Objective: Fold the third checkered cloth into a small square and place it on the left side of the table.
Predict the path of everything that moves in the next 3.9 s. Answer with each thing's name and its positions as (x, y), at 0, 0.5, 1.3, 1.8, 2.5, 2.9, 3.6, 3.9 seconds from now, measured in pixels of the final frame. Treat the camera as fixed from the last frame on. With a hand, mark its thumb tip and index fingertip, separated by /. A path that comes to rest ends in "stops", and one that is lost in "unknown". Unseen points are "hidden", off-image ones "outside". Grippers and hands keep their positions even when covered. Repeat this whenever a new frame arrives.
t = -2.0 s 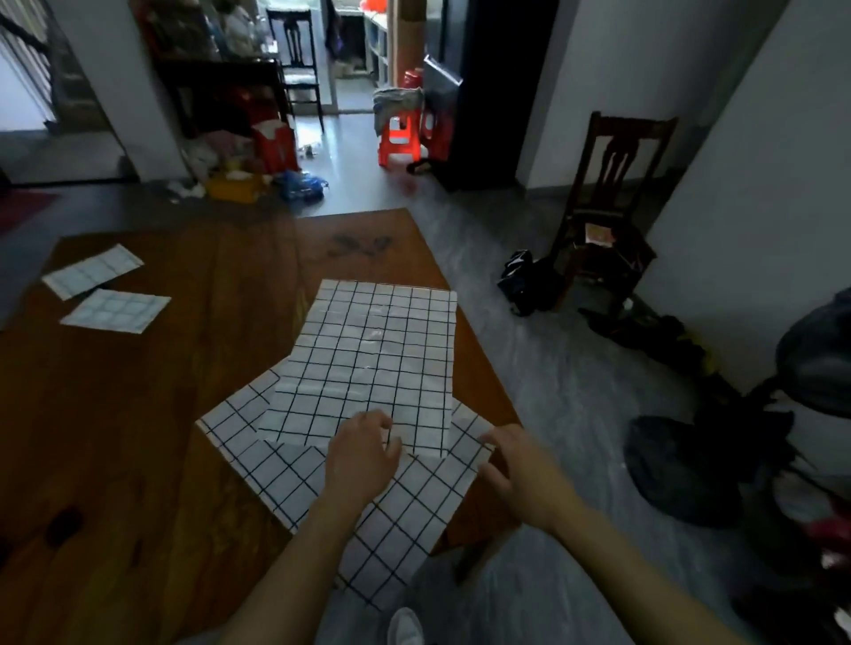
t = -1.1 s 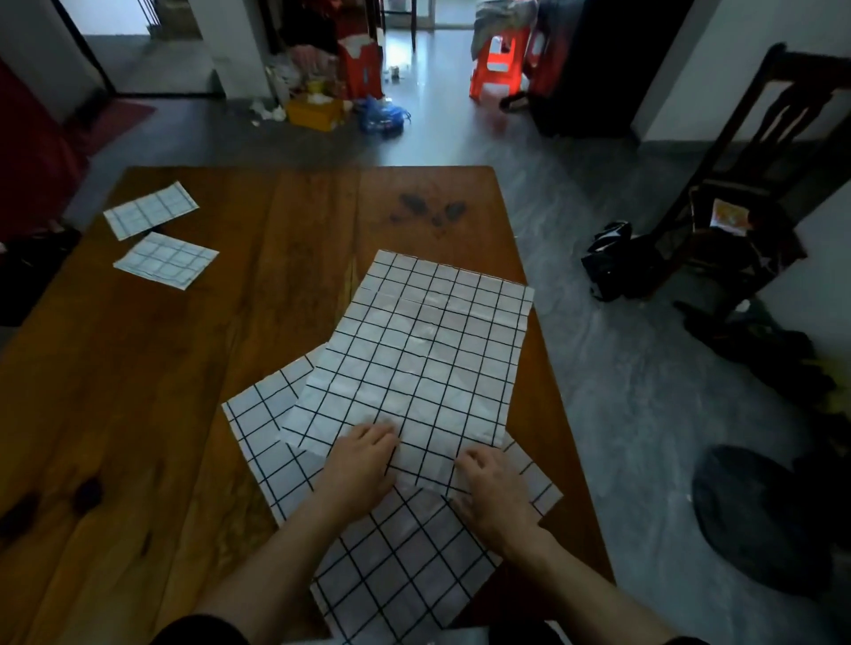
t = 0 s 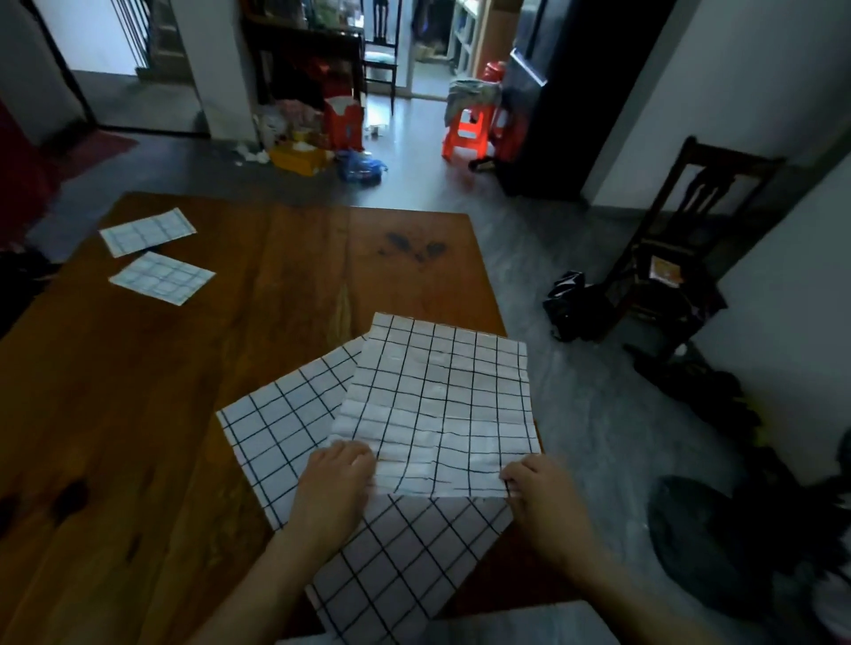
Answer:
white checkered cloth: (441, 406) (467, 497) (383, 602) (380, 555) (392, 537) (388, 531) (382, 539) (378, 537)
left hand: (359, 505)/(369, 486) (356, 613)/(364, 612) outside/(234, 638) (272, 517)/(271, 496) (315, 500)/(306, 459) (352, 627)/(362, 586) outside/(301, 635) (311, 596)/(305, 606)
right hand: (510, 496)/(501, 485) (575, 584)/(565, 585) (524, 601)/(517, 607) (495, 505)/(487, 504) (476, 493)/(477, 464) (382, 605)/(378, 570) outside/(366, 597) (319, 610)/(327, 605)

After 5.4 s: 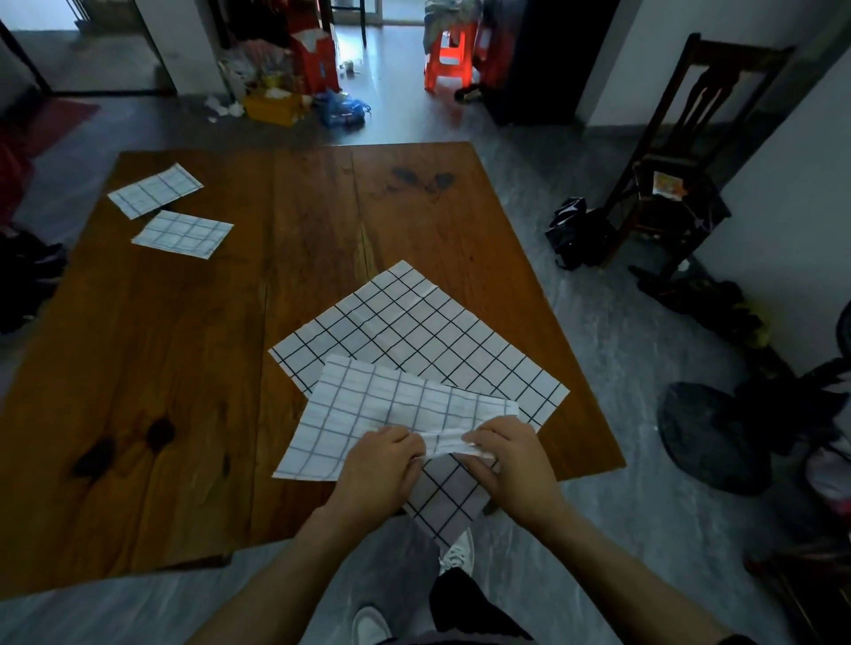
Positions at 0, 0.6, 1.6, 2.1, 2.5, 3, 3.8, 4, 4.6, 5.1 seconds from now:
white checkered cloth: (396, 419) (373, 417) (399, 421) (399, 394) (400, 367) (394, 391) (393, 412) (393, 412) (393, 416) (388, 417)
left hand: (421, 459)/(418, 463) (329, 432)/(321, 431) (298, 363)/(291, 366) (329, 323)/(322, 329) (344, 315)/(338, 320) (335, 349)/(335, 349) (348, 397)/(354, 383) (372, 388)/(368, 358) (335, 362)/(334, 355) (329, 371)/(331, 363)
right hand: (462, 456)/(464, 440) (459, 410)/(460, 405) (508, 360)/(509, 348) (467, 305)/(467, 303) (453, 303)/(453, 301) (455, 346)/(451, 342) (449, 386)/(436, 371) (409, 385)/(400, 364) (408, 403)/(402, 367) (406, 408)/(404, 369)

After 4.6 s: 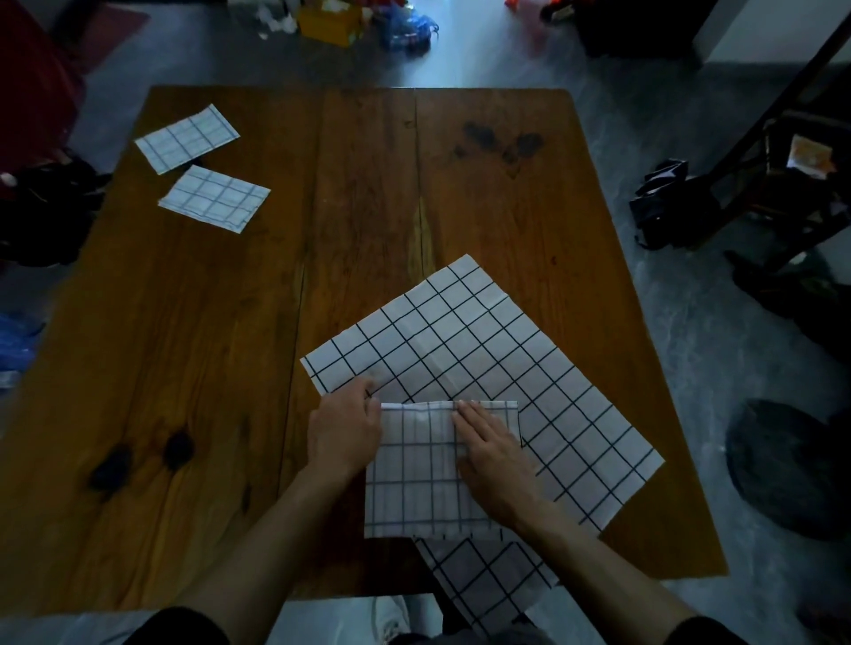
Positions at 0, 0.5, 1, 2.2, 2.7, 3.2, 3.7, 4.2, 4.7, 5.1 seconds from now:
white checkered cloth: (439, 468) (432, 467) (434, 465) (439, 463) (431, 462) (451, 401) (467, 427) (453, 467) (449, 451) (445, 441)
left hand: (376, 393)/(374, 380) (368, 401)/(371, 388) (428, 454)/(425, 400) (405, 421)/(402, 381) (418, 398)/(419, 399) (396, 389)/(393, 394) (419, 469)/(420, 464) (413, 466)/(412, 458) (408, 453)/(393, 410) (458, 538)/(472, 488)
right hand: (458, 452)/(455, 404) (455, 456)/(457, 406) (440, 448)/(448, 398) (477, 426)/(480, 384) (429, 408)/(426, 390) (497, 378)/(492, 372) (534, 467)/(530, 452) (514, 483)/(511, 487) (516, 462)/(522, 439) (496, 471)/(516, 426)

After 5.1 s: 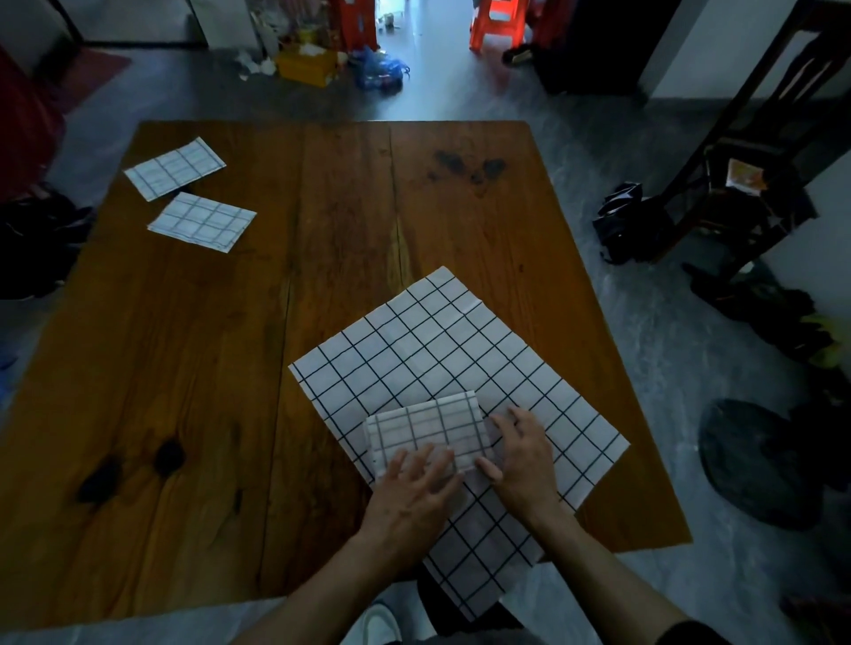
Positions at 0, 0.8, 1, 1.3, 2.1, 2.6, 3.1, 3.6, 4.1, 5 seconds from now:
white checkered cloth: (428, 436) (428, 437) (428, 440) (428, 441) (427, 442) (428, 439) (425, 431) (417, 429) (419, 427) (414, 491)
left hand: (443, 526)/(454, 478) (406, 534)/(431, 482) (371, 559)/(400, 502) (358, 570)/(384, 511) (394, 503)/(394, 482) (410, 477)/(417, 448) (401, 490)/(407, 462) (393, 486)/(401, 463) (392, 472)/(400, 458) (355, 479)/(347, 485)
right hand: (477, 461)/(493, 419) (464, 511)/(466, 465) (462, 510)/(466, 459) (465, 507)/(463, 460) (472, 512)/(463, 461) (473, 480)/(465, 451) (474, 463)/(467, 421) (453, 443)/(456, 398) (452, 456)/(455, 398) (479, 475)/(467, 479)

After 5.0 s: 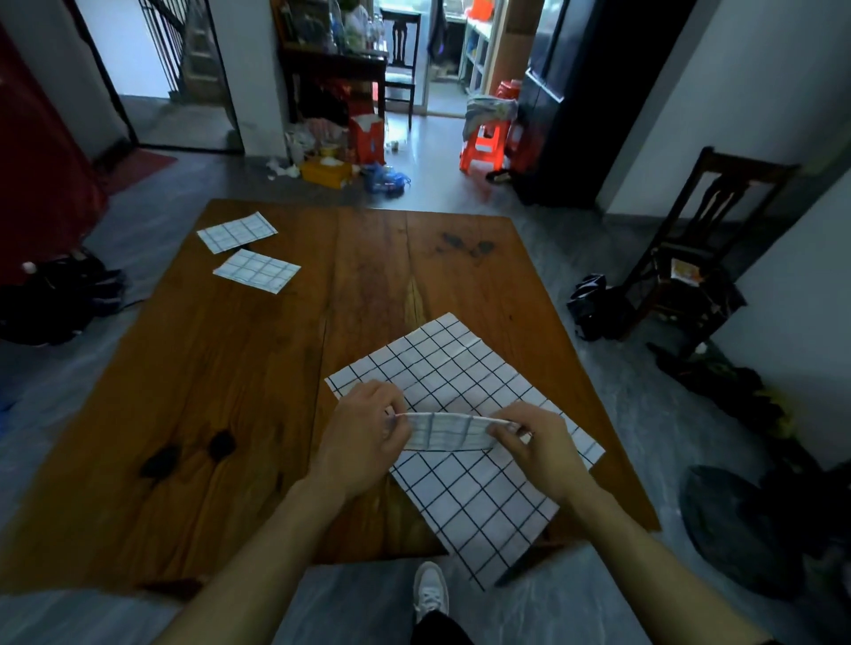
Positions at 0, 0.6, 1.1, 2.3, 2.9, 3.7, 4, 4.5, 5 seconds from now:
white checkered cloth: (448, 431) (437, 513) (271, 632) outside outside (129, 277) (193, 287) (221, 313) (224, 319)
left hand: (407, 418)/(403, 417) (387, 497)/(384, 502) outside outside outside (84, 240)/(78, 238) (156, 246)/(153, 244) (191, 275)/(197, 271) (188, 288)/(209, 283)
right hand: (493, 426)/(485, 426) (493, 500)/(498, 498) (346, 582)/(349, 579) outside outside (155, 262)/(155, 262) (225, 275)/(224, 274) (250, 295)/(267, 291) (232, 310)/(263, 303)

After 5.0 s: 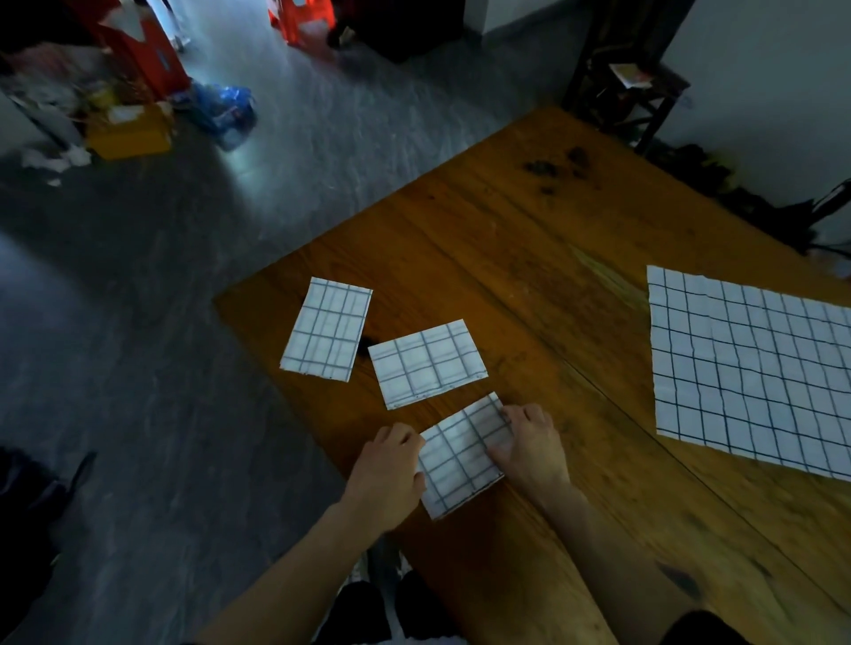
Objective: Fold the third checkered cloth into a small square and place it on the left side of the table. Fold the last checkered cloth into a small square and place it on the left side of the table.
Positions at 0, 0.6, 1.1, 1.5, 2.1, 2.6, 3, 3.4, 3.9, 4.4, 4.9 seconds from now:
left hand: (428, 464)/(427, 433) (427, 460)/(432, 428) (437, 411)/(450, 376) (600, 535)/(621, 491) outside outside outside outside outside outside outside
right hand: (490, 441)/(504, 403) (488, 440)/(504, 407) (519, 438)/(549, 414) outside/(753, 631) outside unknown

